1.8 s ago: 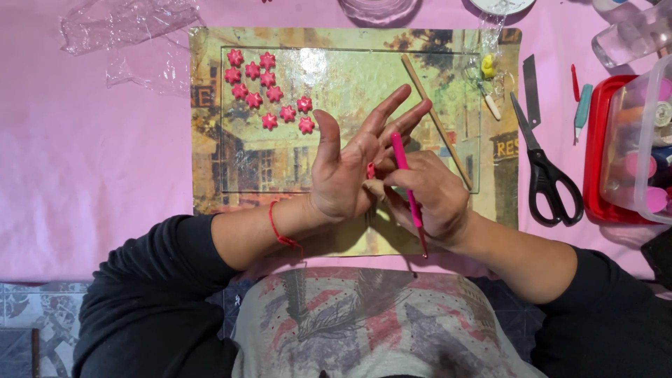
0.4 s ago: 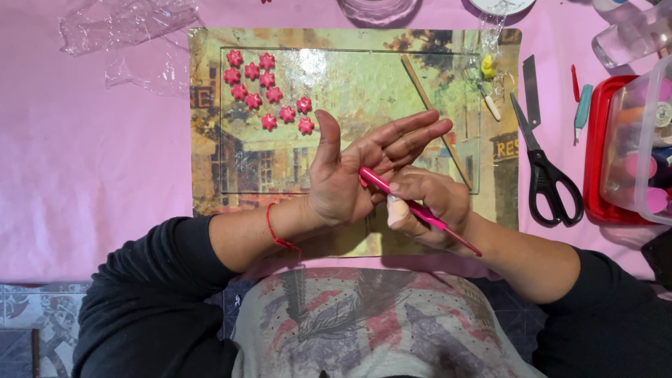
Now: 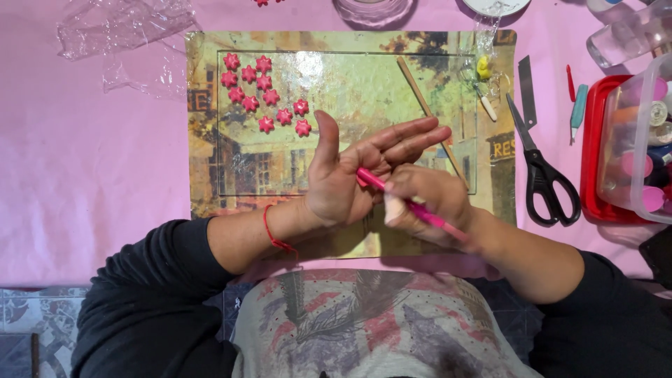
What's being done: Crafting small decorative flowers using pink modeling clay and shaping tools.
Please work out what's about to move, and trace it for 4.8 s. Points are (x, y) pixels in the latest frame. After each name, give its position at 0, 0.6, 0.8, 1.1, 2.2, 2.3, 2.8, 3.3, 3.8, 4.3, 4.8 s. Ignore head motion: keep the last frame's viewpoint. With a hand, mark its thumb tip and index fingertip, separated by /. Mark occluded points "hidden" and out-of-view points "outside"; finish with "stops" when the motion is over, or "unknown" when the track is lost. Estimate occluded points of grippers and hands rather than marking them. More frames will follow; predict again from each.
pink crochet hook: (416, 209) (420, 208) (417, 212) (402, 227) (413, 213) (446, 219) (421, 211) (405, 224) (411, 196) (393, 205) (423, 213)
left hand: (319, 115)/(432, 120) (300, 125)/(415, 92) (305, 129)/(419, 98) (315, 129)/(422, 110) (316, 98)/(428, 106) (308, 103)/(423, 102) (305, 118)/(419, 106) (317, 126)/(428, 119) (304, 123)/(414, 92) (303, 114)/(414, 96) (300, 103)/(422, 96)
right hand: (390, 214)/(391, 192) (394, 213)/(400, 191) (387, 212)/(397, 195) (376, 214)/(378, 206) (390, 208)/(391, 199) (414, 212)/(398, 187) (393, 210)/(399, 189) (375, 210)/(379, 205) (376, 196)/(386, 180) (378, 202)/(379, 203) (408, 209)/(403, 186)

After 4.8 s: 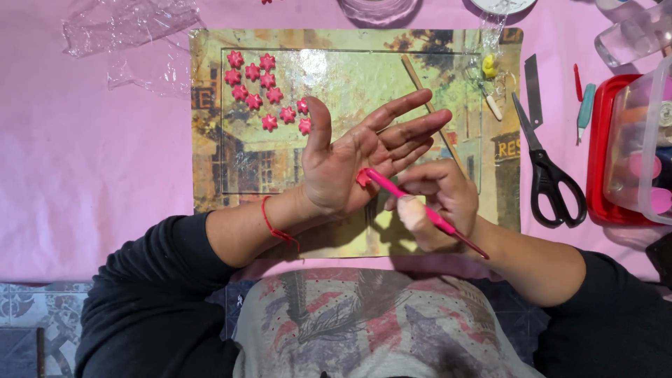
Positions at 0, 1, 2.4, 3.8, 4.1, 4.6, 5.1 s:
pink clay flower: (363, 177) (364, 180) (373, 174) (373, 168) stops
pink crochet hook: (426, 212) (403, 225) (411, 176) (480, 96) stops
long wooden stick: (438, 123) (438, 123) (438, 123) (434, 127) (561, 127) (524, 209) (499, 221)
left hand: (303, 100)/(426, 94) (324, 110)/(438, 114) (343, 102)/(435, 116) (327, 88)/(447, 119) (317, 95)/(431, 115) (323, 94)/(434, 112) (328, 96)/(437, 115)
right hand: (411, 208)/(406, 185) (379, 223)/(382, 209) (377, 182)/(391, 167) (452, 154)/(448, 131) (553, 118)/(567, 113) (456, 195)/(467, 183) (435, 203)/(445, 188)

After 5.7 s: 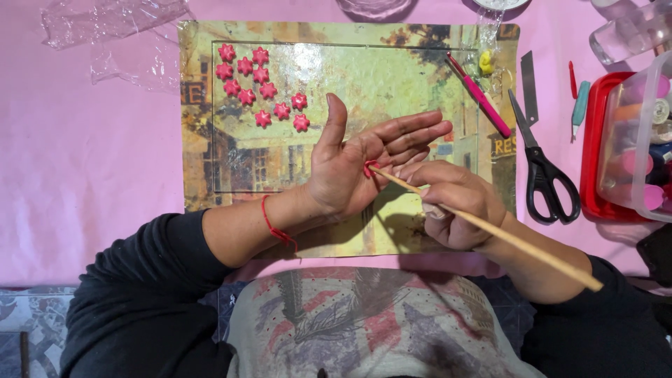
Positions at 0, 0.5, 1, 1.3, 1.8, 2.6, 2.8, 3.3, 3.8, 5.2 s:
pink clay flower: (371, 168) (372, 172) (396, 150) (390, 147) (393, 150) (361, 141) (358, 146) (369, 154) stops
long wooden stick: (486, 226) (466, 233) (515, 202) (502, 190) (543, 208) (417, 125) stops
left hand: (330, 97)/(437, 116) (343, 101)/(441, 126) (393, 152)/(389, 137) (381, 143)/(386, 139) (388, 142)/(390, 142) (359, 145)/(364, 138) (356, 147)/(363, 142) (363, 151)/(371, 152) (363, 154)/(371, 155) (369, 160)/(371, 152)
right hand: (420, 197)/(432, 192) (412, 203)/(417, 201) (450, 186)/(449, 166) (444, 177)/(442, 160) (476, 192)/(475, 170) (535, 92)/(529, 78) (633, 95)/(628, 77) (508, 118)/(512, 109) (511, 111)/(508, 97) (392, 161)/(388, 154)

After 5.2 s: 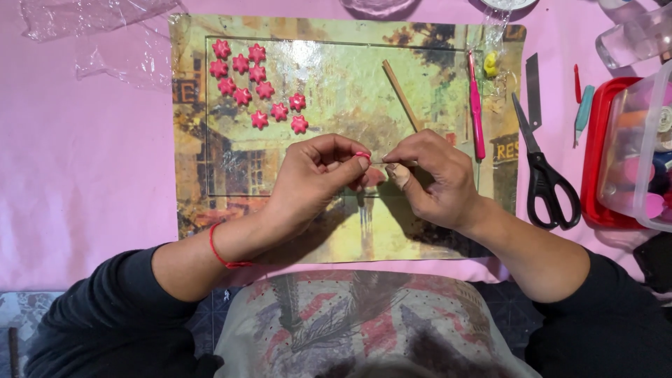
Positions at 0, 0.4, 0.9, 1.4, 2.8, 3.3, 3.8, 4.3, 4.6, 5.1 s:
right hand: (390, 164)/(386, 157) (388, 166)/(385, 160) (384, 171)/(379, 162) (383, 171)/(380, 164) (391, 175)/(390, 166) (385, 169)/(387, 164) (381, 174)/(384, 167) (378, 172)/(380, 167) (392, 174)/(390, 165) (387, 169)/(388, 164)

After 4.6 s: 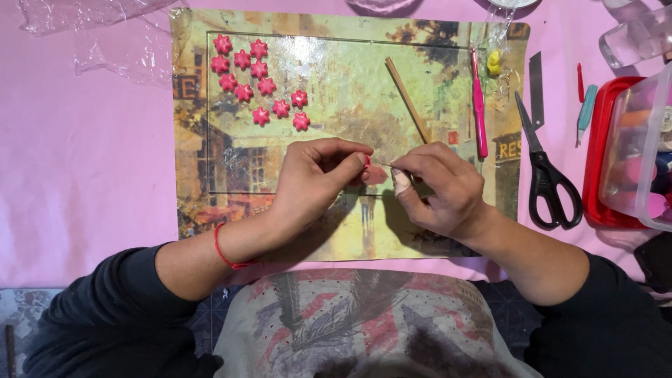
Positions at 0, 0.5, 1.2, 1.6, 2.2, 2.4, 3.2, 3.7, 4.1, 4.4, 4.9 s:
left hand: (364, 159)/(372, 152) (366, 165)/(373, 153) (368, 171)/(374, 164) (361, 169)/(372, 169) (358, 168)/(369, 170) (358, 168)/(369, 170) (361, 168)/(366, 156) (364, 174)/(370, 167) (364, 177)/(372, 169) (362, 179)/(369, 170) (366, 172)/(377, 163)
right hand: (395, 173)/(394, 164) (390, 168)/(392, 163) (389, 167)/(392, 165) (391, 166)/(389, 166) (389, 160)/(388, 166) (387, 162)/(387, 166) (397, 159)/(395, 162) (396, 160)/(393, 167) (389, 157)/(387, 165) (389, 160)/(385, 168) (400, 158)/(396, 162)

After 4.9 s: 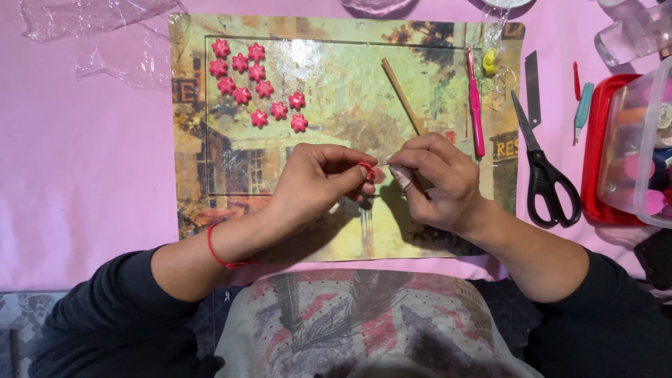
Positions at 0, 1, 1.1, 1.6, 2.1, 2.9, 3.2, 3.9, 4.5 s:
pink clay flower: (366, 170) (364, 168) (364, 169) (366, 165) (362, 156) (365, 134) (368, 138) stops
needle tool with cream handle: (390, 164) (386, 165) (386, 166) (390, 165) (393, 153) (398, 133) (397, 135) (395, 141) (394, 141)
left hand: (364, 172)/(375, 163) (363, 177)/(370, 168) (362, 178)/(370, 169) (363, 173)/(370, 167) (365, 169)/(375, 162) (369, 140)/(368, 133) (371, 144)/(373, 138) (370, 144)/(371, 136) (370, 149)/(374, 142)
right hand: (397, 158)/(393, 162) (388, 157)/(385, 165) (388, 158)/(385, 167) (398, 160)/(394, 171) (393, 154)/(393, 155) (402, 132)/(398, 133) (402, 130)/(396, 139) (404, 136)/(397, 141) (401, 135)/(394, 145)

